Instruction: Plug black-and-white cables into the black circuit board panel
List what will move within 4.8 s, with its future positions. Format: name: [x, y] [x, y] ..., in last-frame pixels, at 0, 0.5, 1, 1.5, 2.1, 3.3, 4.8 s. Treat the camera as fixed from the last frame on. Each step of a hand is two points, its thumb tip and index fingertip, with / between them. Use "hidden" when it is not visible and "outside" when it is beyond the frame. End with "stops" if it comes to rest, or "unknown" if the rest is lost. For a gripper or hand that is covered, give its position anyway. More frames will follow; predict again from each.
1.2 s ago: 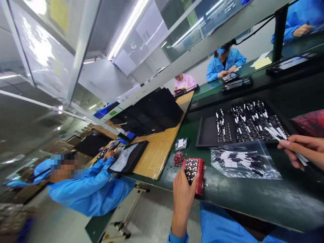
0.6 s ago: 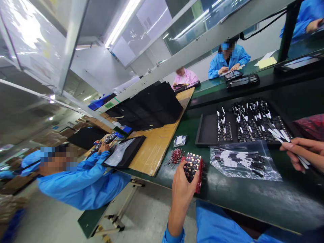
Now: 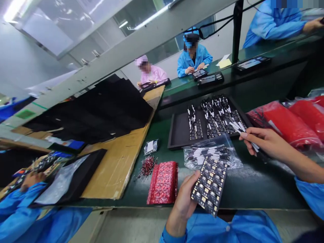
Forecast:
black circuit board panel: [209, 185] [215, 187] [214, 181] [214, 181] [214, 180] [208, 180] [208, 180]
bunch of black-and-white cables: [248, 138] [246, 138] [245, 139] [245, 139] [244, 139] [236, 166] [236, 167]
left hand: [199, 174]/[205, 172] [212, 175]/[213, 175] [209, 176]/[207, 168] unknown
right hand: [239, 135]/[241, 142] [236, 136]/[241, 143] [236, 135]/[242, 145] [235, 136]/[241, 144] [235, 136]/[240, 144] [231, 169]/[233, 174] [236, 171]/[245, 178]

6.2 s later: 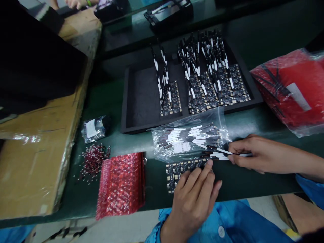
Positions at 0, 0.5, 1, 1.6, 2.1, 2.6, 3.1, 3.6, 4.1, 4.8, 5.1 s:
bunch of black-and-white cables: [226, 153] [226, 153] [226, 153] [227, 154] [226, 154] [226, 154] [226, 154] [229, 147] [243, 125] [217, 157] [218, 157]
left hand: [220, 185]/[215, 174] [219, 184]/[216, 173] [220, 189]/[216, 180] [220, 186]/[216, 176] [220, 187]/[216, 177] [219, 183]/[215, 172] [219, 182]/[215, 171] [220, 181]/[212, 164] [218, 186]/[218, 171] [210, 187]/[207, 180] [210, 186]/[206, 181]
right hand: [228, 164]/[242, 166] [227, 161]/[240, 166] [227, 161]/[241, 165] [227, 162]/[242, 165] [227, 160]/[242, 165] [226, 162]/[240, 166] [226, 161]/[240, 165] [229, 160]/[242, 164] [239, 134]/[239, 137] [215, 162]/[229, 165] [218, 166]/[229, 168]

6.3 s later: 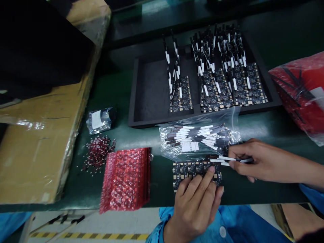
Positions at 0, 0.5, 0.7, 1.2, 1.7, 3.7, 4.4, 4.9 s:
bunch of black-and-white cables: [228, 160] [228, 160] [228, 160] [232, 151] [234, 150] [225, 159] [222, 161] [220, 161]
left hand: [220, 190]/[216, 184] [221, 188]/[216, 180] [220, 186]/[217, 175] [221, 184]/[215, 170] [219, 186]/[216, 170] [207, 189]/[205, 180] [211, 190]/[207, 183] [211, 188]/[207, 179]
right hand: [228, 169]/[241, 172] [229, 170]/[241, 173] [230, 173]/[242, 173] [228, 159]/[235, 165] [228, 156]/[233, 160] [223, 161]/[232, 169] [218, 163]/[228, 173] [217, 163]/[229, 173]

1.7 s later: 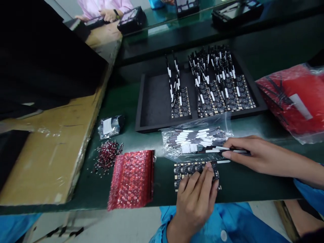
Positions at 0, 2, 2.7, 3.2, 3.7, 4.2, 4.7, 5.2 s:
bunch of black-and-white cables: [228, 150] [221, 159] [218, 161] [217, 161] [217, 159] [216, 157] [226, 138] [225, 139]
left hand: [217, 184]/[213, 169] [206, 186]/[203, 178] [208, 187]/[205, 181] [209, 185]/[205, 177] [209, 183]/[206, 175] [210, 181]/[205, 174] [210, 186]/[206, 178] [211, 184]/[207, 176]
right hand: [222, 154]/[228, 159] [219, 160]/[229, 169] [215, 162]/[224, 172] [214, 162]/[225, 172] [213, 164]/[225, 171] [212, 162]/[222, 169] [224, 141]/[229, 151] [223, 144]/[222, 146]

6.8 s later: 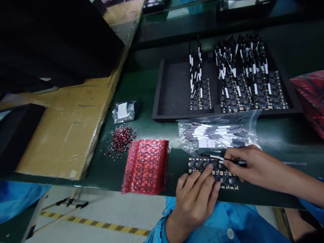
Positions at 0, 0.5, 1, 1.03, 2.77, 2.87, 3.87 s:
bunch of black-and-white cables: [224, 159] [224, 159] [224, 159] [224, 159] [218, 160] [217, 160] [215, 160]
left hand: [218, 185]/[217, 178] [218, 181]/[215, 174] [218, 181]/[216, 173] [218, 181]/[215, 173] [211, 188]/[208, 178] [209, 187]/[207, 179] [210, 183]/[209, 175]
right hand: [223, 162]/[229, 170] [223, 161]/[230, 171] [223, 163]/[232, 171] [223, 163]/[232, 171] [217, 161]/[221, 169] [217, 161]/[220, 168] [215, 162]/[217, 168]

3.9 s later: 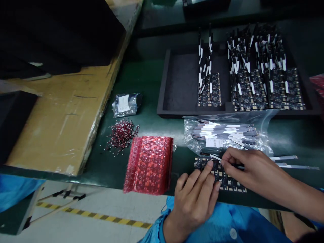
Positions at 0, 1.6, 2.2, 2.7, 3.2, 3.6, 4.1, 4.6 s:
left hand: [217, 185]/[217, 177] [211, 187]/[208, 181] [204, 181]/[202, 178] [207, 181]/[204, 177] [208, 179]/[205, 173] stops

